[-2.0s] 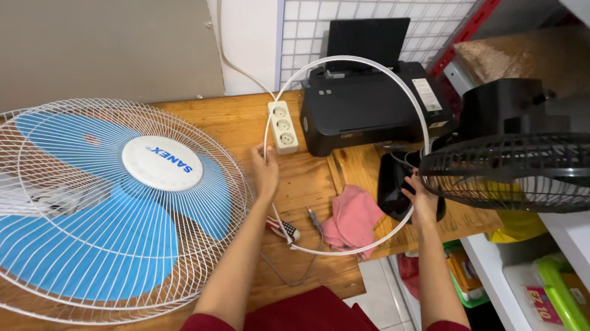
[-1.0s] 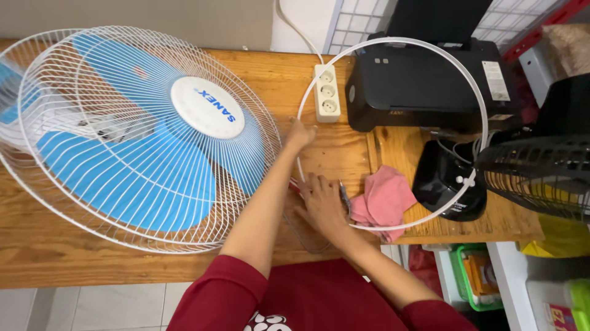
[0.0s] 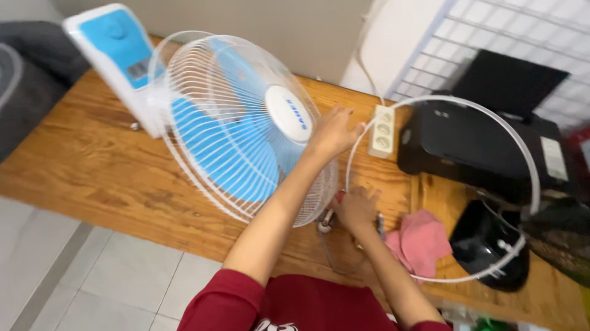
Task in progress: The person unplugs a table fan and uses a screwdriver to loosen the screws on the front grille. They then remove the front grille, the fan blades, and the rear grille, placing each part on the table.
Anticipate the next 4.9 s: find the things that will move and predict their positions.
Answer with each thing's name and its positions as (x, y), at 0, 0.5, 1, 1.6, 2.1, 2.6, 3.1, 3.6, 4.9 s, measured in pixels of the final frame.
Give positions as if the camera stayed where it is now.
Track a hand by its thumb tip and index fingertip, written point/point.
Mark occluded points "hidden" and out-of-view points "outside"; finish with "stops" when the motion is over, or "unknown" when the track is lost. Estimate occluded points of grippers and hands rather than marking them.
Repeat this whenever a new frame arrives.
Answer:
white SANEX front grille: (263, 129) (265, 142) (270, 142) (240, 144) (165, 123) (130, 114) (129, 113) (128, 122) (165, 138)
blue three-blade fan propeller: (249, 129) (251, 139) (256, 140) (234, 139) (166, 120) (132, 110) (131, 108) (125, 104) (138, 103)
white and blue fan body with rear grille: (180, 106) (199, 122) (204, 130) (198, 115) (135, 95) (103, 85) (96, 82) (92, 80) (111, 78)
left hand: (363, 123)/(350, 106) (196, 99)/(151, 75) (166, 107)/(157, 97) (118, 108)/(116, 93) (8, 89)/(17, 74) outside outside outside (36, 77)/(38, 87)
right hand: (334, 200)/(348, 194) (331, 122)/(329, 133) (318, 116)/(311, 130) (309, 115)/(294, 120) (256, 91)/(244, 97) (228, 85)/(220, 96) (228, 85)/(224, 94) (230, 90)/(230, 101) (266, 123)/(254, 128)

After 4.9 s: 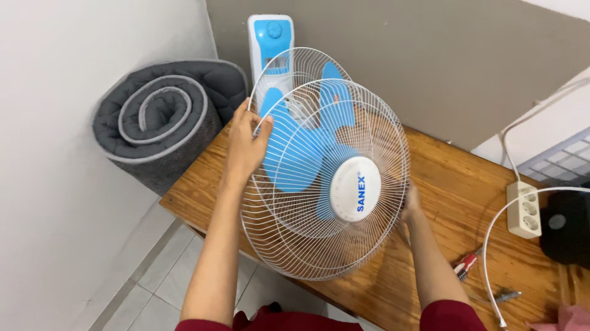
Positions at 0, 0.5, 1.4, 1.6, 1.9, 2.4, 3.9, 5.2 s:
white SANEX front grille: (336, 184) (375, 185) (500, 231) (504, 230) (498, 227) (503, 226) (500, 211) (500, 211)
left hand: (270, 119)/(262, 125) (309, 114)/(300, 121) (441, 172)/(424, 164) (443, 175)/(422, 163) (434, 175)/(417, 165) (430, 180)/(416, 168) (256, 133)/(250, 116) (242, 118)/(243, 110)
right hand: (406, 177)/(389, 178) (452, 184)/(433, 184) outside outside outside outside (316, 134)/(329, 135) (312, 154)/(322, 140)

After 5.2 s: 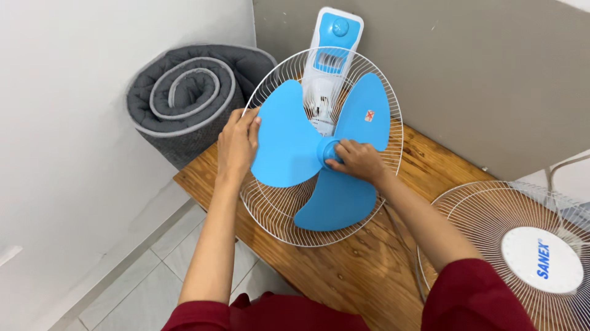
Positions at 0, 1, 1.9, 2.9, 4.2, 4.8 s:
right hand: (328, 162)/(341, 148) (338, 137)/(350, 153) (349, 143)/(345, 165) (339, 162)/(337, 145) (355, 146)/(357, 163) (352, 145)/(353, 163)

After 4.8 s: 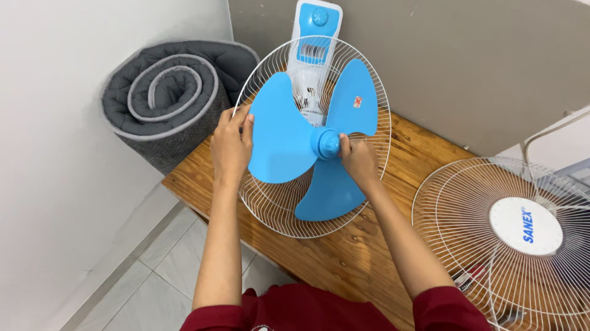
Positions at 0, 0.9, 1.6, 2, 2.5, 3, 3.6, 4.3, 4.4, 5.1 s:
round blue blade cap: (329, 143) (331, 143) (329, 143) (332, 142) (363, 146) (468, 262) outside outside stops
left hand: (249, 116)/(251, 107) (249, 115)/(250, 106) (249, 115)/(251, 107) (251, 114)/(253, 106) (267, 122)/(258, 101) (409, 232)/(413, 223) outside (472, 322)/(477, 312) (454, 298)/(460, 289) (307, 147)/(308, 138)
right hand: (340, 135)/(343, 153) (345, 138)/(345, 154) (339, 140)/(344, 156) (327, 149)/(332, 131) (357, 154)/(371, 137) (469, 269)/(483, 257) outside outside (516, 312)/(519, 309) (328, 152)/(339, 138)

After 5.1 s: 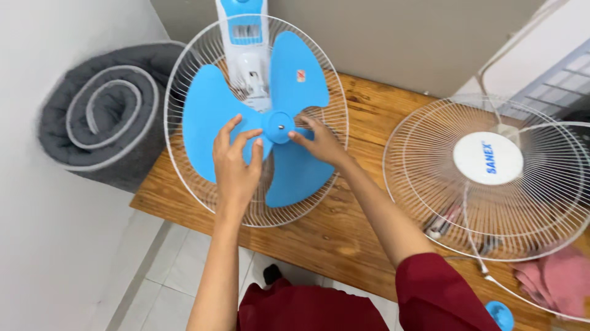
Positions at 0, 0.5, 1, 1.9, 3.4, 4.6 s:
blue three-blade fan propeller: (278, 128) (287, 122) (290, 123) (298, 129) (427, 116) (399, 107)
left hand: (259, 142)/(258, 132) (263, 134)/(260, 122) (303, 126)/(276, 111) (311, 127)/(284, 115) (398, 171)/(384, 153) (377, 151)/(371, 140)
right hand: (290, 136)/(298, 118) (293, 122)/(301, 126) (300, 126)/(301, 121) (306, 128)/(304, 119) (435, 121)/(444, 127) (402, 107)/(415, 98)

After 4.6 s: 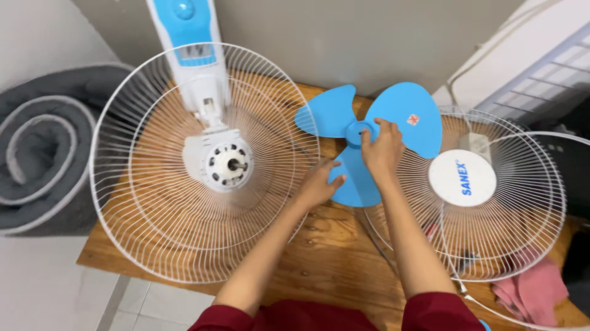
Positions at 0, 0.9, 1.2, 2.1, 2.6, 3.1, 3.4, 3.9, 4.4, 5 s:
blue three-blade fan propeller: (361, 134) (345, 155) stops
white and blue fan body with rear grille: (216, 145) (216, 145) (209, 150) stops
left hand: (343, 179)/(337, 166) (122, 195)/(104, 178) (117, 203)/(89, 182) (104, 212)/(81, 187) (100, 209)/(80, 184) (102, 200)/(92, 178) (96, 196)/(83, 174) stops
right hand: (365, 131)/(377, 121) (214, 176)/(237, 146) (218, 170)/(238, 150) (229, 182)/(222, 152) (245, 178)/(218, 162) (248, 177)/(218, 169) (244, 177)/(216, 170) (215, 176)/(239, 157) (246, 176)/(214, 169) (212, 180)/(234, 158)

